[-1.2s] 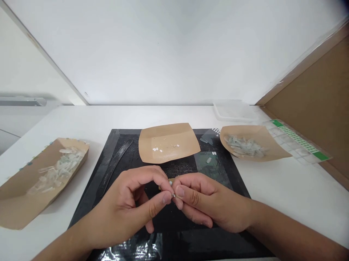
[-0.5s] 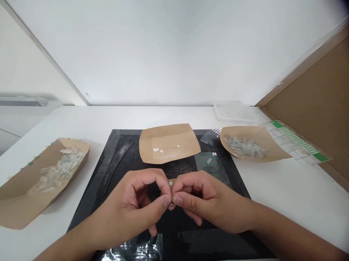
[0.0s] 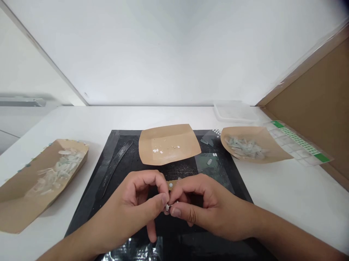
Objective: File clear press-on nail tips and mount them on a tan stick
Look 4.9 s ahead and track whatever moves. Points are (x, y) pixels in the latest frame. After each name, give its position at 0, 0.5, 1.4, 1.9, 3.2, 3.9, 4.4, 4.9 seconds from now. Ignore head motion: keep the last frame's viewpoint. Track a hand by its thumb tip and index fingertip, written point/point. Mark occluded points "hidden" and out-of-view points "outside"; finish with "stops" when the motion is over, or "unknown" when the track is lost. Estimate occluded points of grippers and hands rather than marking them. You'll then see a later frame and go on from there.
small silvery-white adhesive tab: (167, 208) (169, 206) (190, 162) (187, 170) (171, 185) stops
left hand: (173, 196)/(167, 205) (171, 183)/(167, 195) (146, 152)/(151, 149) (166, 195)/(170, 178) (165, 189)/(164, 188) (166, 193)/(164, 185) (139, 150)/(140, 150) (119, 150)/(113, 146)
right hand: (169, 217)/(171, 216) (171, 216)/(169, 209) (187, 164)/(189, 165) (186, 172)/(185, 172) (173, 185)/(173, 186) (180, 189)/(177, 174) (217, 161)/(213, 164) (214, 161)/(213, 168)

